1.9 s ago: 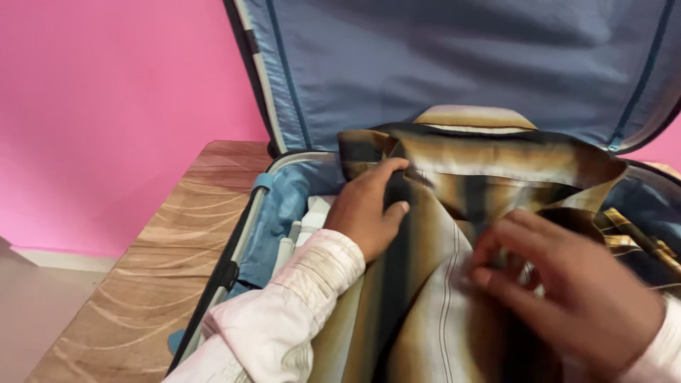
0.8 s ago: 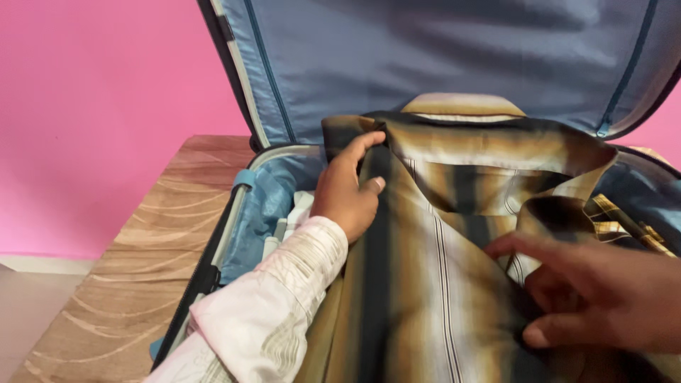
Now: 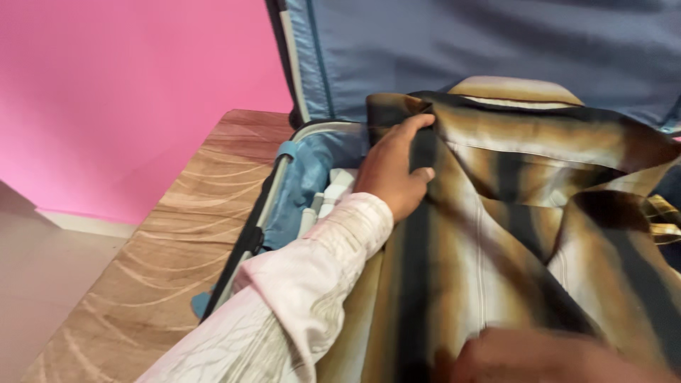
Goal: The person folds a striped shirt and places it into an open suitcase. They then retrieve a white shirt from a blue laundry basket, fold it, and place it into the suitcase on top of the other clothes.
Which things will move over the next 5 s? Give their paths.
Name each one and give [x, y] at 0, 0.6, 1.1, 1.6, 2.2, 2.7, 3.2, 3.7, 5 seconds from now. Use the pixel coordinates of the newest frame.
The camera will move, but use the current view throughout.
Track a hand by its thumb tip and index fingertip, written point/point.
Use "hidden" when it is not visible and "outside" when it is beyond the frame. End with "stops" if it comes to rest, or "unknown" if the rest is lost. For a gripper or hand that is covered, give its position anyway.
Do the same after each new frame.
brown and black striped shirt: [511, 245] [501, 257] [494, 272] [502, 334] [497, 341] outside hidden outside outside
left hand: [430, 173]/[428, 117] [432, 180]/[439, 129] [452, 177]/[446, 109] [460, 209]/[452, 146] [456, 195]/[443, 153] [451, 278]/[462, 203] unknown
right hand: [498, 355]/[487, 341] [467, 153]/[454, 140] [428, 300]/[392, 274] outside outside unknown

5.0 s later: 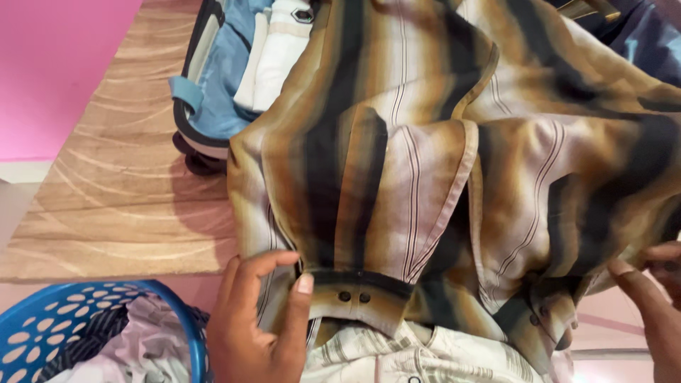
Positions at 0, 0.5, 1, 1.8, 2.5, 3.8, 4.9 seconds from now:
brown and black striped shirt: [447, 138] [441, 134] [439, 127] [443, 31] [440, 36] [453, 34] [428, 76]
left hand: [304, 276]/[289, 256] [271, 317]/[224, 291] unknown
right hand: [616, 270]/[644, 260] [592, 278]/[617, 258] [589, 205]/[603, 165] [668, 52]/[643, 49] [595, 66]/[592, 30] outside/[678, 58] [670, 183]/[669, 169]

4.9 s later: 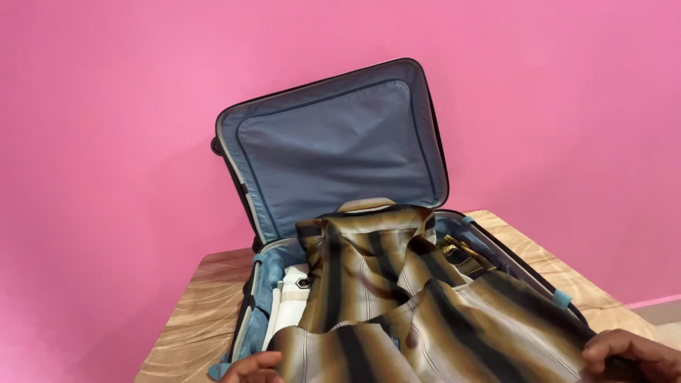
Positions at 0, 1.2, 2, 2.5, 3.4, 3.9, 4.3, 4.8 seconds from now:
brown and black striped shirt: [399, 303] [384, 281] [386, 287] [382, 282] [382, 277] [379, 275] [379, 257] [382, 274]
left hand: [267, 382]/[275, 354] [309, 301]/[290, 278] [310, 309]/[306, 306] [294, 323]/[300, 299] [303, 321]/[302, 314] [300, 318]/[301, 295] [373, 291]/[371, 271] [384, 330]/[377, 317]
right hand: [599, 369]/[593, 357] [482, 299]/[478, 275] [472, 285]/[471, 259] [473, 277]/[469, 268] [473, 292]/[470, 263] [464, 279]/[458, 259] [405, 286]/[403, 278] [418, 308]/[417, 299]

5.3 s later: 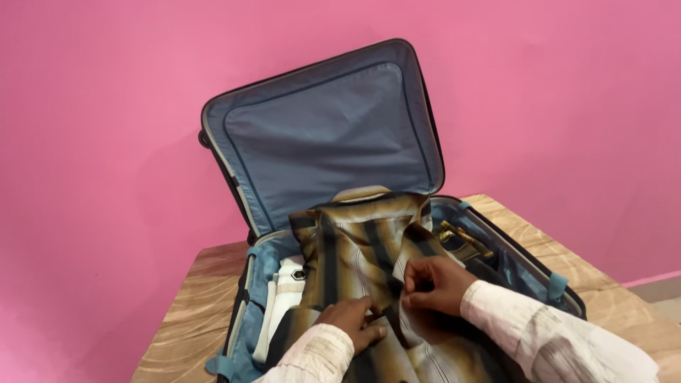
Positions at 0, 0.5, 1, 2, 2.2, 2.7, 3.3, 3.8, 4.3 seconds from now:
brown and black striped shirt: [378, 287] [382, 276] [378, 278] [384, 280] [383, 280] [391, 282] [389, 293] [390, 303] [388, 314]
left hand: [383, 331]/[374, 314] [375, 294]/[370, 290] [378, 323]/[376, 316] [371, 321]/[370, 310] [385, 329]/[385, 323] [385, 306]/[385, 280] [373, 302]/[370, 276] outside/[371, 310] outside/[336, 354]
right hand: [408, 303]/[411, 293] [417, 295]/[404, 290] [410, 307]/[404, 299] [420, 310]/[418, 302] [418, 304]/[416, 295] [422, 293]/[419, 289] [417, 299]/[414, 289] [462, 372]/[429, 312] [502, 373]/[442, 331]

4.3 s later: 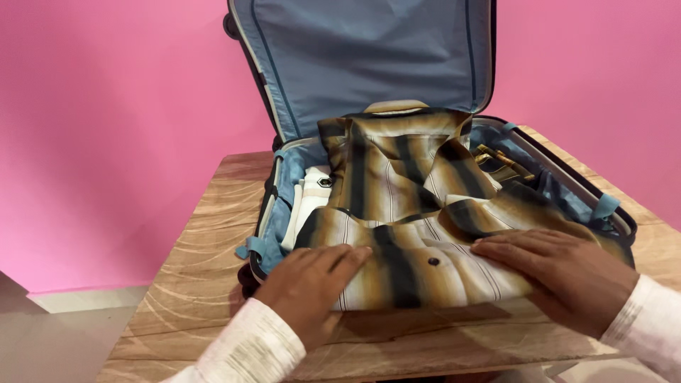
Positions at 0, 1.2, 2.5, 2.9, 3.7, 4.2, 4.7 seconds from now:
brown and black striped shirt: [420, 218] [421, 212] [415, 191] [405, 178] [407, 166] [409, 167] [404, 176]
left hand: [335, 313]/[363, 249] [289, 275]/[294, 259] [289, 149]/[288, 139] [307, 127]/[301, 126] [315, 137]/[303, 134] [320, 146]/[318, 158] [327, 153]/[323, 163]
right hand: [532, 285]/[475, 240] [598, 261]/[592, 226] [564, 148]/[555, 143] [489, 117]/[491, 114] [479, 123]/[482, 124] [479, 142]/[478, 155] [467, 149]/[476, 163]

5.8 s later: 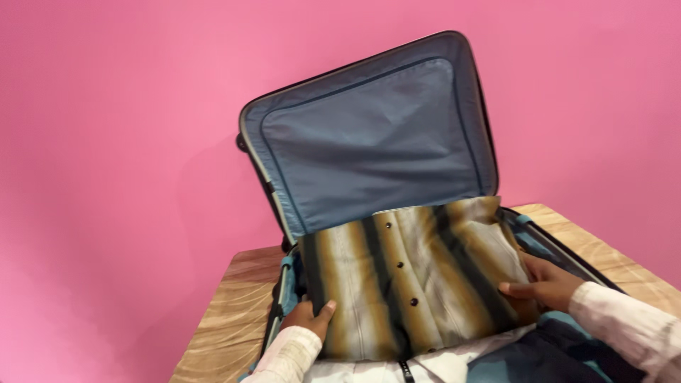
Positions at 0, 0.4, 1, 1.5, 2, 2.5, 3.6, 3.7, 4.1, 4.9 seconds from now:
brown and black striped shirt: [413, 279] [428, 278] [410, 300] [416, 287] [418, 270] [414, 292] [410, 308] [412, 310] [406, 310] [410, 299]
left hand: [331, 304]/[319, 308] [341, 292]/[341, 297] [325, 320]/[318, 309] [320, 265]/[294, 264] [317, 232]/[313, 223] [328, 272]/[309, 247] [391, 305]/[376, 261] [392, 311]/[376, 265] [392, 317]/[375, 266] [385, 295]/[368, 254]
right hand: [500, 282]/[499, 254] [523, 291]/[509, 265] [501, 312]/[512, 310] [478, 237]/[493, 215] [484, 205]/[481, 200] [481, 240]/[489, 219] [418, 287]/[413, 247] [418, 296]/[411, 253] [418, 313]/[404, 258] [437, 279]/[434, 243]

